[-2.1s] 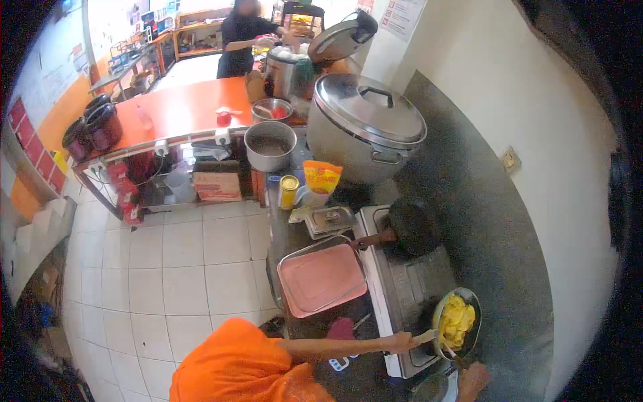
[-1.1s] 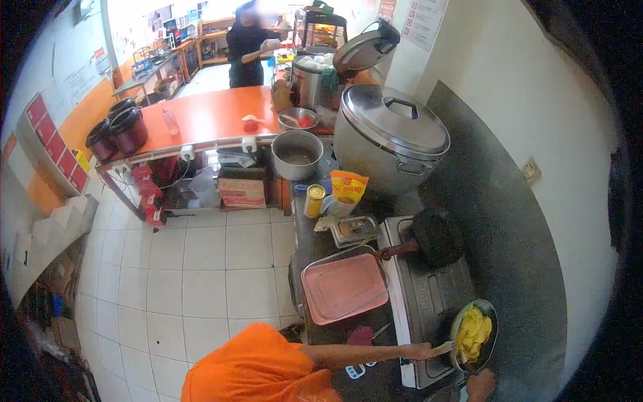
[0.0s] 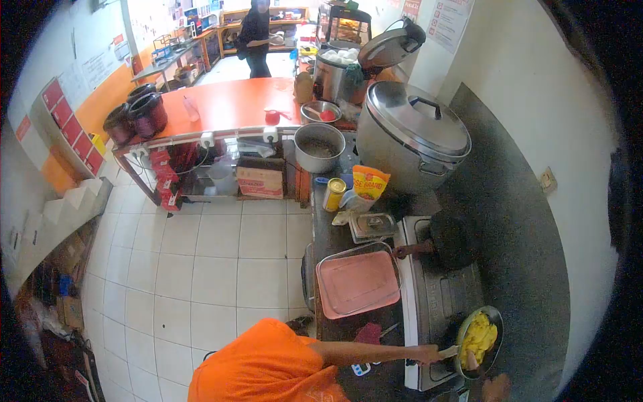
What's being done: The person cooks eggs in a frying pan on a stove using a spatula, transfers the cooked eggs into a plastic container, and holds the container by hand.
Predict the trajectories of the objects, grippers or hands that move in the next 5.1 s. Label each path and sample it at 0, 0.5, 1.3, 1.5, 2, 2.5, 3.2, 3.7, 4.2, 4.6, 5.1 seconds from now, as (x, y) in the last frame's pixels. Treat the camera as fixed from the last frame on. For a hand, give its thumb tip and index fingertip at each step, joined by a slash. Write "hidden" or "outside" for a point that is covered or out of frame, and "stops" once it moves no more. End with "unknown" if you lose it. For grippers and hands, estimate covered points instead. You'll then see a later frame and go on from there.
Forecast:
pink spatula with wooden handle: (478, 370) (474, 376) (488, 380) (484, 371) (479, 360) (493, 365) (493, 347) (476, 365) (484, 348) (483, 355) (481, 369)
left hand: (440, 361)/(439, 363) (443, 362)/(433, 365) (440, 363)/(427, 370) (442, 363)/(428, 370) (442, 363)/(427, 369) (441, 364)/(426, 370) (445, 359)/(429, 366) (441, 358)/(430, 364) (425, 349)/(421, 363) (412, 364)/(405, 364) (407, 363)/(404, 364)
right hand: (487, 382)/(496, 381) (486, 380)/(490, 383) (484, 388)/(481, 395) (483, 385)/(477, 393) (468, 377)/(468, 383) (486, 386)/(482, 394) (498, 361)/(497, 369) (471, 388)/(476, 391) (490, 365)/(491, 373) (489, 370)/(492, 378) (488, 385)/(492, 391)

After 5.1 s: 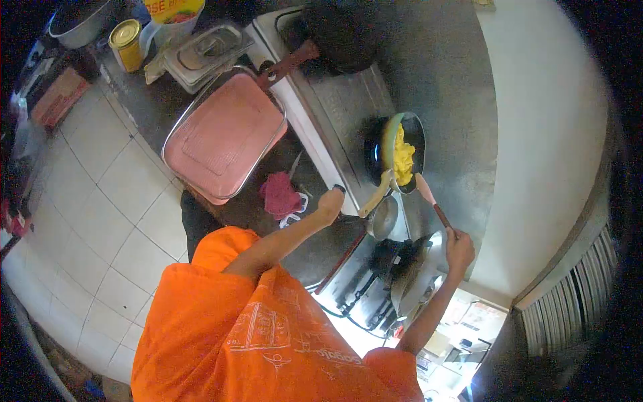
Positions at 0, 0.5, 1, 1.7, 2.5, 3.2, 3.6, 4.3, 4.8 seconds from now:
frying pan with wooden handle: (404, 153) (408, 153) (408, 154) (407, 154) (406, 153) (414, 162) (414, 163) (408, 155) (402, 150)
pink spatula with wooden handle: (435, 205) (418, 192) (440, 195) (423, 179) (435, 184) (424, 184) (423, 202) (428, 196) (439, 202)
left hand: (339, 198)/(336, 198) (382, 189)/(375, 205) (384, 202)/(374, 204) (385, 192)/(371, 198) (380, 199)/(364, 205) (390, 198)/(375, 206) (390, 199)/(374, 207) (388, 202)/(379, 205) (372, 213)/(366, 212)
right hand: (451, 229)/(455, 232) (430, 211)/(435, 214) (452, 210)/(457, 216) (432, 183)/(445, 189) (436, 188)/(440, 182) (426, 203)/(426, 199) (423, 217)/(423, 216) (429, 209)/(428, 210) (436, 220)/(434, 215)

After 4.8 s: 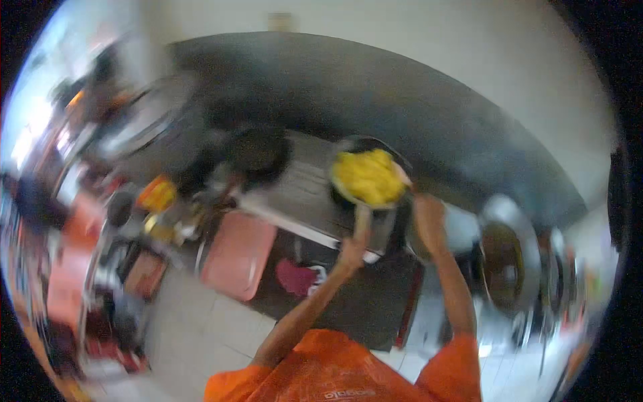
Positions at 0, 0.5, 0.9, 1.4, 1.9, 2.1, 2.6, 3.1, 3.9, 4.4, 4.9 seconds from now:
pink spatula with wooden handle: (408, 184) (419, 187) (406, 179) (377, 195) (418, 178) (398, 168) (389, 175) (389, 203) (367, 185) (378, 176) (392, 189)
left hand: (369, 246)/(366, 249) (367, 232)/(366, 247) (368, 232)/(364, 251) (366, 232)/(364, 250) (365, 233)/(363, 250) (362, 231)/(358, 248) (354, 225)/(349, 244) (353, 226)/(349, 244) (352, 225)/(349, 247) (353, 224)/(349, 244) (354, 224)/(351, 241)
right hand: (421, 201)/(420, 199) (426, 195)/(426, 199) (413, 192)/(420, 196) (390, 220)/(393, 216) (433, 187)/(439, 192) (415, 170)/(424, 176) (409, 178)/(420, 181) (413, 214)/(420, 211) (378, 198)/(381, 196) (390, 186)/(394, 187) (409, 200)/(414, 199)

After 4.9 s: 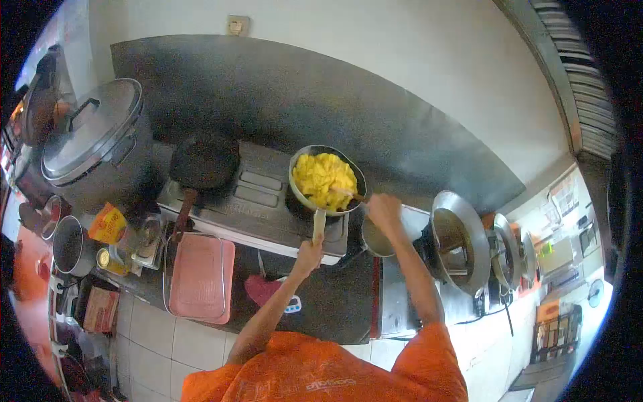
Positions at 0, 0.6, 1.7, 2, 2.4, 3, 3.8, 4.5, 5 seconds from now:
pink spatula with wooden handle: (354, 196) (362, 193) (394, 165) (372, 174) (345, 170) (367, 192) (361, 169) (325, 164) (353, 186)
left hand: (321, 233)/(320, 249) (324, 235)/(321, 251) (322, 234)/(319, 250) (324, 233)/(321, 250) (321, 234)/(317, 250) (321, 236)/(319, 254) (303, 232)/(298, 249) (298, 224)/(294, 234) (299, 228)/(291, 247)
right hand: (371, 205)/(375, 204) (376, 201)/(378, 199) (405, 175)/(412, 178) (383, 183)/(390, 186) (365, 175)/(370, 179) (381, 204)/(386, 207) (380, 169)/(389, 172) (335, 149)/(343, 144) (377, 185)/(375, 176)

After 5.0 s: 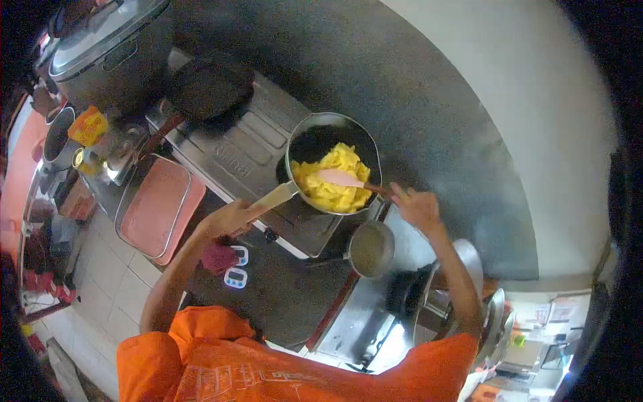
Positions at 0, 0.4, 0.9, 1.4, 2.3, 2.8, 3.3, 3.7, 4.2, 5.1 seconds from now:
frying pan with wooden handle: (334, 164) (328, 167) (316, 162) (318, 159) (327, 158) (331, 156) (331, 159) (328, 158) (325, 157) (331, 159)
pink spatula with wooden handle: (363, 185) (366, 204) (358, 193) (357, 205) (368, 196) (354, 163) (361, 197) (353, 192) (344, 175) (333, 174)
left hand: (264, 207)/(245, 225) (267, 212)/(252, 227) (264, 210)/(251, 232) (269, 216)/(257, 233) (282, 223)/(272, 240) (283, 224)/(273, 243) (285, 227)/(273, 246) (283, 227)/(274, 246) (285, 228)/(275, 249) (288, 230)/(278, 252)
right hand: (393, 199)/(396, 187) (398, 221)/(407, 216) (390, 207)/(400, 209) (384, 218)/(396, 222) (391, 224)/(395, 233) (375, 179)/(384, 191) (375, 224)/(384, 221) (370, 222)/(372, 217) (362, 196)/(364, 202) (348, 198)/(347, 201)

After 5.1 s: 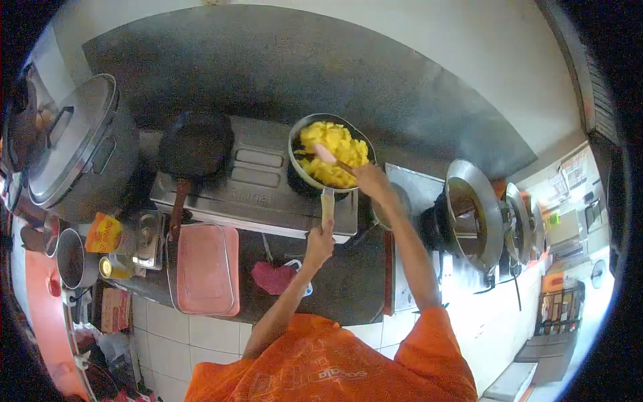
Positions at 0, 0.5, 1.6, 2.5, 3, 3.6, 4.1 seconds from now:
pink spatula with wooden handle: (338, 163) (369, 170) (354, 139) (362, 172) (379, 168) (378, 166) (353, 168)
left hand: (330, 221)/(330, 243) (330, 220)/(331, 240) (330, 220)/(329, 238) (321, 236)/(319, 243) (321, 237)/(313, 236) (313, 236)/(312, 238) (332, 219)/(333, 233)
right hand: (358, 175)/(358, 177) (380, 189)/(381, 190) (374, 145)/(378, 150) (379, 186)/(382, 183) (399, 187)/(399, 182) (391, 176)/(393, 174) (371, 173)/(375, 172)

